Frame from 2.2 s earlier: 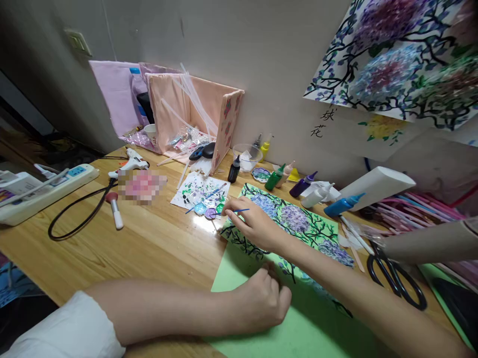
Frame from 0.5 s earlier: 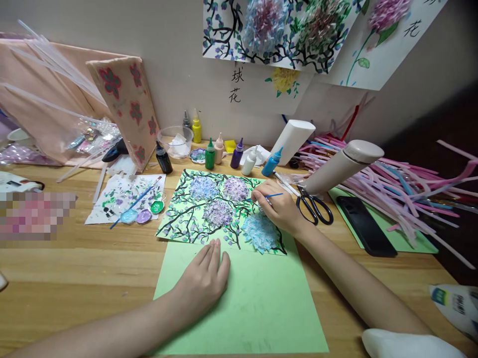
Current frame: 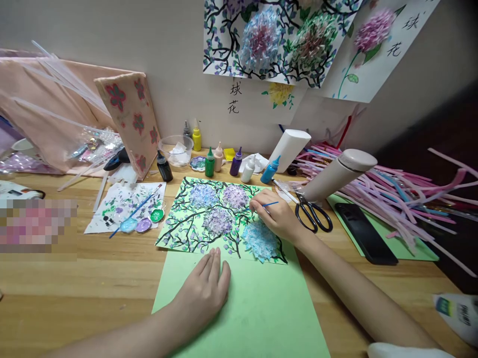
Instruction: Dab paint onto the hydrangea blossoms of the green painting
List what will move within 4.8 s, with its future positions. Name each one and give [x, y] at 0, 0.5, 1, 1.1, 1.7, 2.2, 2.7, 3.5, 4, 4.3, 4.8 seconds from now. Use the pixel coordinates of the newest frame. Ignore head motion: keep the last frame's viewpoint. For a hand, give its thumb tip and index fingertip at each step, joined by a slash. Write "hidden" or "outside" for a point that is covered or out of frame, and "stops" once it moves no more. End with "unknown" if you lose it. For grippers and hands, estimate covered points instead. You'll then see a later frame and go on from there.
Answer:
thin blue paintbrush: [261, 206] [265, 204] [263, 205] [264, 204] [267, 201] [267, 200] [271, 199] [143, 222] [155, 208] [151, 219] [190, 192]
left hand: [217, 280]/[226, 265] [216, 279]/[227, 265] [217, 279]/[228, 265] [218, 279]/[228, 265] [218, 278]/[227, 266] [217, 278]/[227, 265] [217, 280]/[226, 266] [220, 281]/[221, 274] [218, 281]/[221, 272] [219, 281]/[222, 270] [218, 282]/[223, 267]
right hand: [253, 202]/[254, 212] [256, 200]/[254, 210] [256, 201]/[254, 212] [257, 200]/[256, 211] [258, 198]/[256, 208] [259, 197]/[256, 208] [260, 197]/[257, 209] [131, 227]/[140, 233] [142, 210]/[146, 220] [141, 222]/[149, 232] [181, 190]/[177, 200]

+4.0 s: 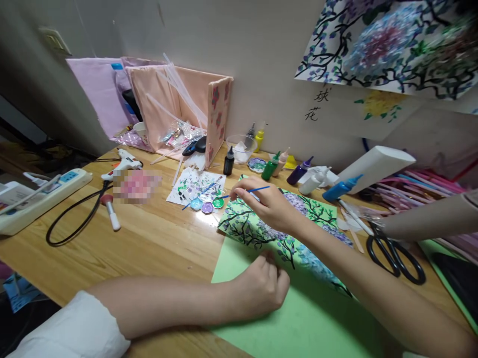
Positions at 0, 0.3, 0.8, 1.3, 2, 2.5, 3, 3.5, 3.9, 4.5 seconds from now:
thin blue paintbrush: [242, 193] [230, 201] [282, 187] [381, 221] [364, 225] stops
left hand: [275, 278]/[276, 271] [276, 278]/[277, 269] [274, 279]/[279, 267] [276, 276]/[286, 267] stops
right hand: [234, 191]/[230, 200] [225, 201]/[226, 212] [276, 182]/[264, 191] [380, 212]/[356, 223] [354, 216]/[335, 228] [359, 216]/[340, 228] [356, 217]/[341, 231] [355, 216]/[336, 229] [355, 216]/[340, 231] [356, 217]/[341, 230]

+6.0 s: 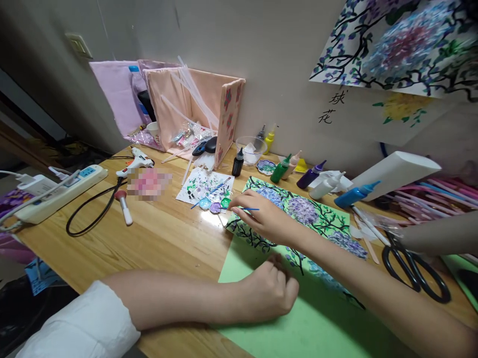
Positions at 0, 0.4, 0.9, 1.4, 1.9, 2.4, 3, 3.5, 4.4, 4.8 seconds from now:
thin blue paintbrush: [241, 209] [305, 202] [387, 234] [379, 235] [377, 233] [376, 233] [376, 234] [376, 234] [328, 219] [248, 204]
left hand: [282, 281]/[283, 278] [282, 283]/[288, 270] [282, 280]/[292, 272] [286, 281]/[294, 272] [284, 278]/[293, 271] [287, 281]/[295, 273] [287, 280]/[296, 274] [288, 280]/[294, 272] [284, 284]/[290, 271] [283, 282]/[282, 278]
right hand: [233, 210]/[228, 216] [296, 199]/[279, 202] [378, 227]/[360, 238] [371, 226]/[357, 238] [372, 227]/[356, 237] [368, 228]/[354, 238] [371, 227]/[355, 238] [370, 227]/[355, 238] [323, 216]/[308, 221] [241, 205]/[235, 209]

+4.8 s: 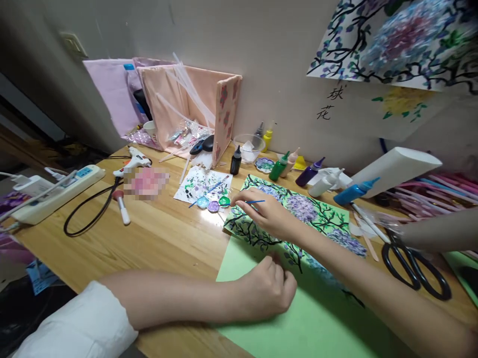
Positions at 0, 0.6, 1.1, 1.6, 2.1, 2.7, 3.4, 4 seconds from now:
thin blue paintbrush: [244, 203] [271, 192] [390, 229] [376, 233] [371, 233] [372, 233] [370, 234] [273, 212]
left hand: [281, 280]/[280, 277] [278, 280]/[282, 271] [279, 280]/[289, 270] [280, 278]/[290, 269] [282, 278]/[291, 270] [282, 278]/[290, 270] [280, 279]/[290, 269] [280, 281]/[285, 270]
right hand: [237, 204]/[232, 208] [271, 189]/[257, 193] [377, 219]/[363, 232] [361, 222]/[350, 238] [358, 224]/[347, 239] [360, 223]/[350, 238] [357, 225]/[347, 239] [267, 214]/[256, 212]

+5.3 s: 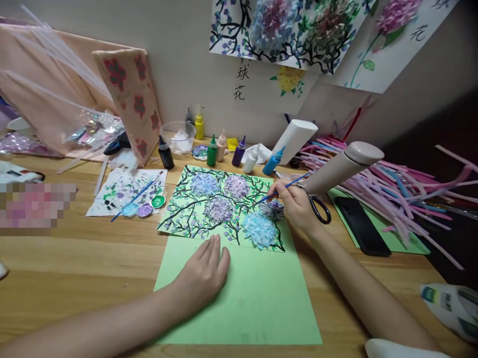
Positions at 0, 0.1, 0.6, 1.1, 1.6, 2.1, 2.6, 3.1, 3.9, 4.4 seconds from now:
thin blue paintbrush: [281, 189] [278, 190] [274, 192] [274, 192] [274, 193] [277, 191] [280, 190] [149, 205] [305, 174] [289, 208]
left hand: [218, 262]/[226, 250] [218, 262]/[226, 250] [220, 260]/[227, 250] [220, 261]/[227, 250] [219, 263]/[226, 250] [219, 263]/[226, 250] [219, 265]/[226, 250] [220, 266]/[220, 261] [217, 263]/[225, 250] [220, 261]/[229, 250]
right hand: [279, 184]/[269, 196] [274, 187]/[265, 198] [270, 190]/[262, 201] [271, 190]/[265, 201] [269, 191]/[264, 202] [272, 190]/[266, 201] [274, 188]/[262, 194] [135, 208]/[137, 216] [291, 170]/[286, 175] [282, 204]/[277, 206]

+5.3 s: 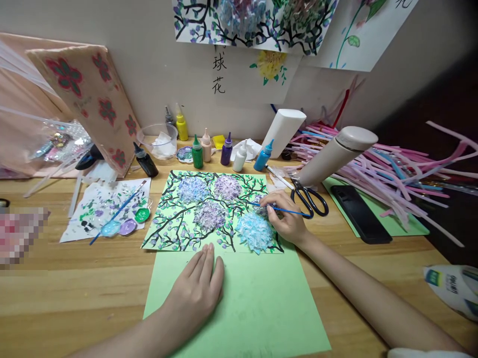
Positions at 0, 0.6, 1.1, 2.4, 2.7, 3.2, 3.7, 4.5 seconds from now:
thin blue paintbrush: [279, 210] [279, 209] [279, 209] [159, 215] [121, 227] [121, 226] [297, 174] [269, 190]
left hand: [215, 277]/[222, 262] [215, 277]/[222, 261] [215, 278]/[223, 262] [213, 281]/[219, 267] [213, 282]/[212, 280] [211, 282]/[211, 277] [211, 280]/[217, 263] [210, 276]/[221, 262]
right hand: [268, 208]/[263, 209] [268, 207]/[263, 209] [269, 207]/[263, 210] [148, 220]/[144, 230] [104, 235]/[111, 241] [104, 233]/[109, 240] [289, 164]/[269, 183] [260, 185]/[255, 200]

